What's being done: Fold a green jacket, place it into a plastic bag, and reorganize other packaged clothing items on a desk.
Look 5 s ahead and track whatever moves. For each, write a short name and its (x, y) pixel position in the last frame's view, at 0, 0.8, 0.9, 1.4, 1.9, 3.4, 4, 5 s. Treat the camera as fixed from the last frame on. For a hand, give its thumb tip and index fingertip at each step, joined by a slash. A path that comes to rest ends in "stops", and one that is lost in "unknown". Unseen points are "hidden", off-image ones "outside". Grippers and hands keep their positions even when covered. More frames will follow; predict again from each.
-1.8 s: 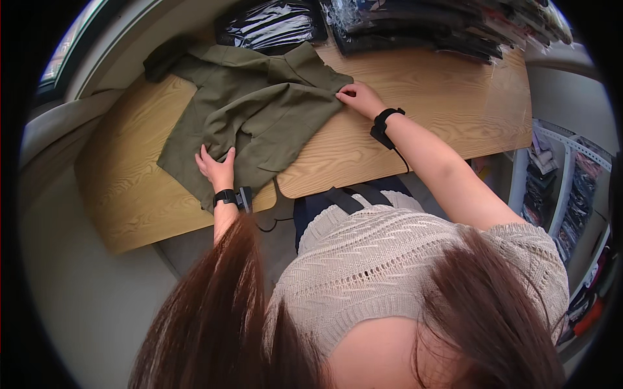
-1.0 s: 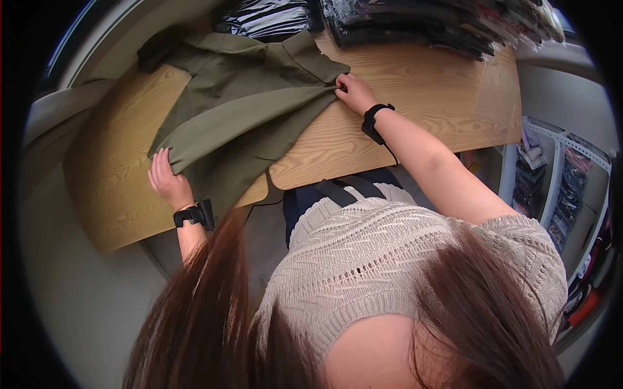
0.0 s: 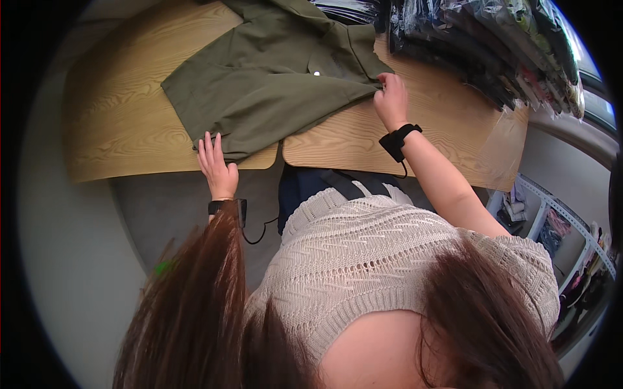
olive green jacket: (273, 83) (259, 76) (259, 76) (255, 82) (271, 95) (295, 88) (307, 98) (307, 102)
left hand: (229, 160)/(221, 133) (197, 131)/(187, 108) (182, 114)/(173, 94) (179, 83)/(178, 75) (196, 144)/(206, 129) (265, 139)/(258, 129) (267, 181)/(261, 176) (261, 177)/(254, 173)
right hand: (377, 89)/(376, 80) (317, 63)/(312, 41) (308, 38)/(306, 18) outside (345, 66)/(338, 57) (365, 78)/(375, 80) (360, 76)/(361, 59) (372, 68)/(367, 64)

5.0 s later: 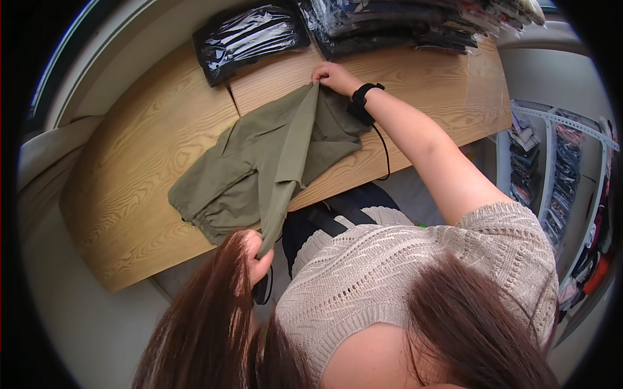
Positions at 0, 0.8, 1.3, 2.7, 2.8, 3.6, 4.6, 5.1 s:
olive green jacket: (273, 156) (262, 158) (261, 161) (262, 153) (262, 153) (290, 133) (302, 135) (308, 119)
left hand: (264, 245)/(255, 246) (178, 195)/(175, 193) (207, 191)/(188, 179) (202, 210)/(198, 208) (202, 211)/(198, 207) (260, 170)/(255, 155) (292, 153)/(294, 154) (318, 147)/(317, 118)
right hand: (320, 83)/(314, 82) (323, 79)/(318, 77) (272, 127)/(267, 103) (245, 197)/(234, 175) (240, 204)/(228, 182) (273, 149)/(275, 139) (291, 144)/(275, 141) (318, 120)/(296, 127)

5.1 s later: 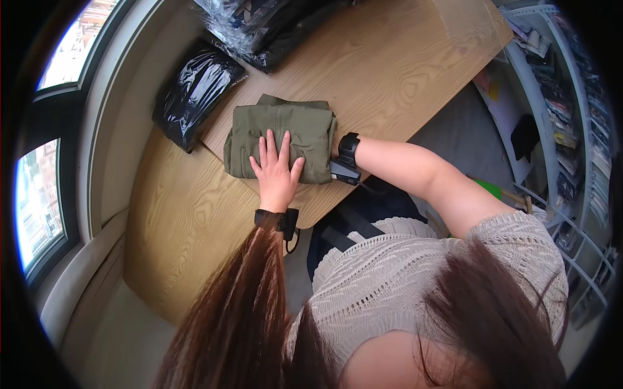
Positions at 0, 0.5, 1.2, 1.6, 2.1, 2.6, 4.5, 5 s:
olive green jacket: (280, 138) (284, 141) (286, 151) (285, 154) (287, 151) (279, 150) (278, 154) (275, 165)
clear plastic bag: (467, 18) (467, 18) (467, 18) (467, 18) (467, 18) (472, 10) (209, 258) (206, 249)
left hand: (302, 159)/(287, 133) (304, 155)/(290, 131) (277, 144)/(262, 123) (277, 159)/(264, 138) (273, 153)/(261, 134) (263, 189)/(243, 172) (255, 285)/(244, 280) (243, 265)/(236, 260)
right hand: (293, 132)/(277, 148) (319, 139)/(307, 148) (329, 136)/(336, 123) (301, 156)/(288, 134) (307, 148)/(290, 125) (442, 45)/(445, 41) (274, 132)/(274, 109) (285, 140)/(278, 129)

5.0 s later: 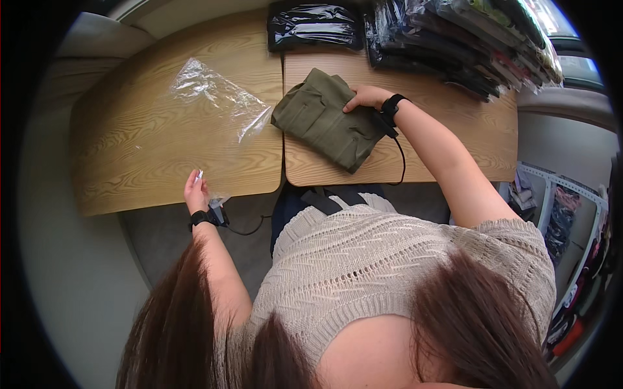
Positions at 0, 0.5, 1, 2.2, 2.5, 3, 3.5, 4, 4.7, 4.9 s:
olive green jacket: (326, 119) (345, 107) (354, 120) (348, 120) (343, 125) (306, 130) (300, 136) (300, 142) (289, 132) (288, 122)
clear plastic bag: (204, 126) (219, 119) (219, 119) (219, 119) (210, 125) (205, 124) (208, 122) (216, 112) (225, 125) (228, 124)
left hand: (198, 177)/(194, 169) (186, 183)/(181, 175) (311, 125)/(315, 108) (249, 152)/(242, 134) (241, 171)/(233, 155) (250, 168)/(240, 152) (246, 162)/(237, 146) (248, 167)/(240, 140) (255, 170)/(252, 141) (255, 174)/(252, 141)
right hand: (345, 111)/(340, 102) (377, 120)/(372, 112) (380, 148)/(387, 136) (367, 121)/(362, 114) (368, 120)/(361, 110) (333, 118)/(323, 109) (324, 123)/(313, 115) (320, 127)/(306, 123) (305, 112)/(293, 123) (305, 108)/(294, 117)

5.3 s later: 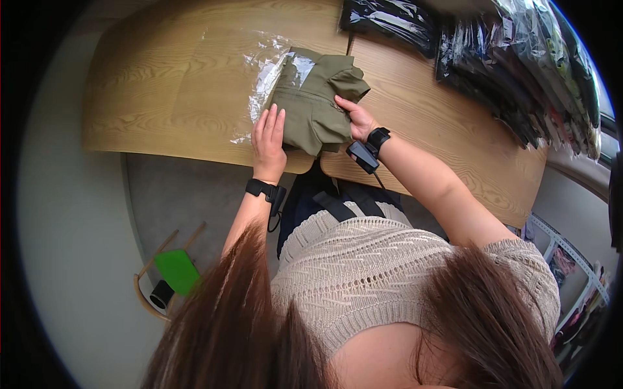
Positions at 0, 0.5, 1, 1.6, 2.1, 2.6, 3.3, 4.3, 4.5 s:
olive green jacket: (311, 99) (308, 98) (302, 101) (291, 101) (286, 100) (279, 95) (282, 99) (261, 65) (262, 65)
clear plastic bag: (243, 88) (257, 79) (264, 83) (263, 84) (262, 75) (262, 74) (269, 86) (276, 85) (275, 85)
left hand: (272, 137)/(283, 110) (268, 134)/(256, 135) (280, 140)/(278, 149) (340, 139)/(331, 118) (331, 129)/(323, 116) (338, 126)/(326, 113) (310, 138)/(310, 122) (349, 155)/(343, 136) (349, 156)/(343, 136)
right hand: (335, 96)/(322, 100) (334, 96)/(318, 99) (326, 101)/(317, 102) (312, 105)/(302, 107) (306, 106)/(297, 109) (298, 101)/(291, 99) (298, 110)/(290, 106) (276, 74)/(271, 73) (276, 73)/(271, 73)

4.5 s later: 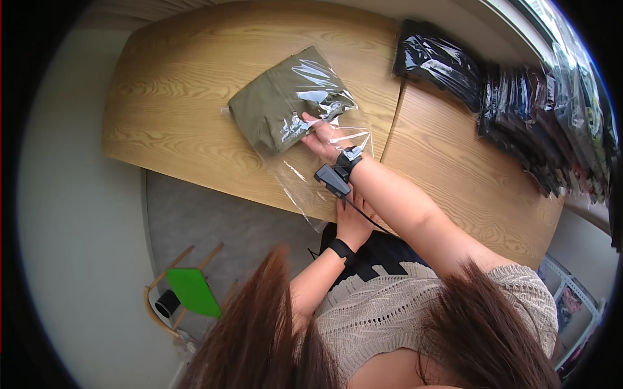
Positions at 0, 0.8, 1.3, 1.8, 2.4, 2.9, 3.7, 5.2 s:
olive green jacket: (288, 101) (290, 100) (308, 125) (310, 126) (311, 137) (303, 139) (298, 142) (300, 136)
clear plastic bag: (302, 128) (305, 130) (323, 156) (322, 153) (313, 137) (305, 139) (302, 142) (304, 136)
left hand: (376, 213)/(371, 191) (270, 169)/(271, 172) (274, 196)/(277, 200) (283, 191)/(292, 180) (268, 182)/(280, 188) (266, 180)/(279, 187) (302, 159)/(296, 131) (298, 160)/(296, 135)
right hand: (303, 113)/(298, 112) (372, 114)/(372, 119) (391, 157)/(392, 163) (386, 155)/(366, 152) (375, 129)/(375, 140) (356, 144)/(358, 124) (320, 147)/(307, 132) (312, 143)/(302, 127)

